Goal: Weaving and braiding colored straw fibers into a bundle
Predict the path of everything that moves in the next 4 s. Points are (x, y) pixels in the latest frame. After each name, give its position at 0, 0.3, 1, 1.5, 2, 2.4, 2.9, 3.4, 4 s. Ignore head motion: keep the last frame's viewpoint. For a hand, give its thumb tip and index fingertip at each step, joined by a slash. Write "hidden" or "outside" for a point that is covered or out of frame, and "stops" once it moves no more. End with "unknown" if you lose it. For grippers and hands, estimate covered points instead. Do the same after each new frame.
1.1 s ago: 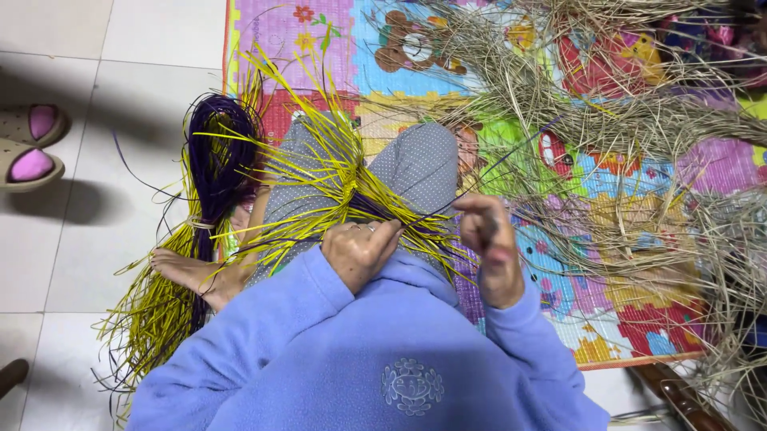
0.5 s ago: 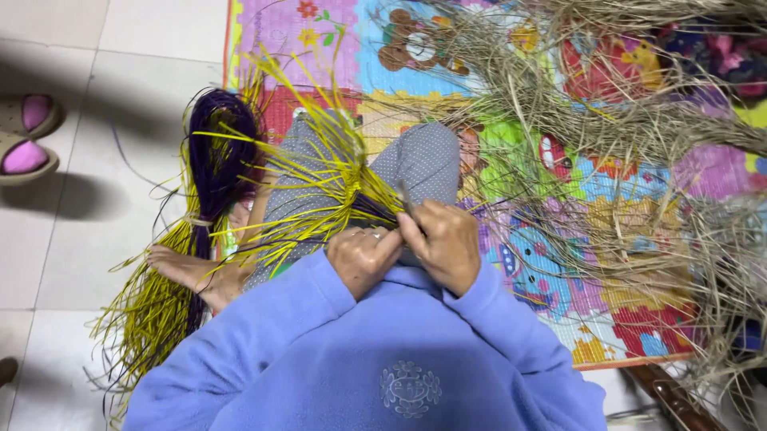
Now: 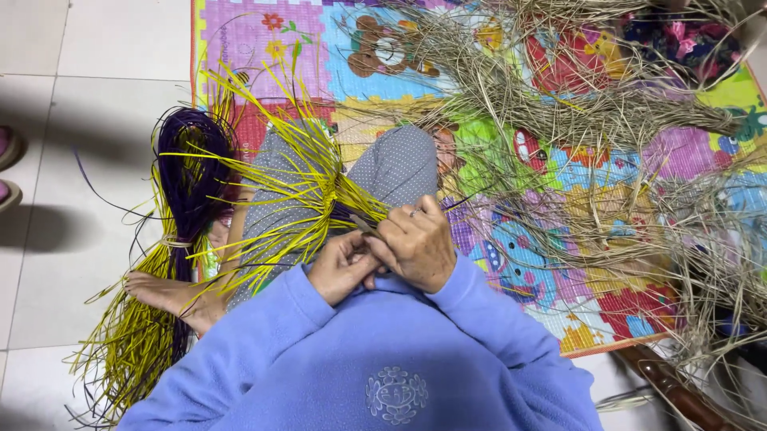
single purple straw strand: (459, 202) (463, 159) (387, 212) (426, 202) (392, 194) (368, 233) (378, 201) (446, 174) (348, 228)
small knife: (364, 225) (373, 254) (395, 151) (508, 106) (557, 203) (417, 287) (418, 152) (592, 45) (360, 201)
left hand: (381, 255)/(382, 257) (374, 266)/(379, 260) (367, 241)/(363, 245) (353, 258)/(350, 262) (354, 232)/(356, 240) (367, 250)/(374, 260) (361, 238)/(352, 251) (348, 253)/(339, 266) (365, 247)/(361, 256)
right hand: (367, 237)/(390, 238) (370, 258)/(395, 250) (394, 165)/(411, 178) (504, 108)/(520, 132) (559, 188)/(507, 203) (370, 269)/(364, 240) (393, 143)/(408, 148) (575, 43)/(566, 73) (348, 213)/(372, 224)

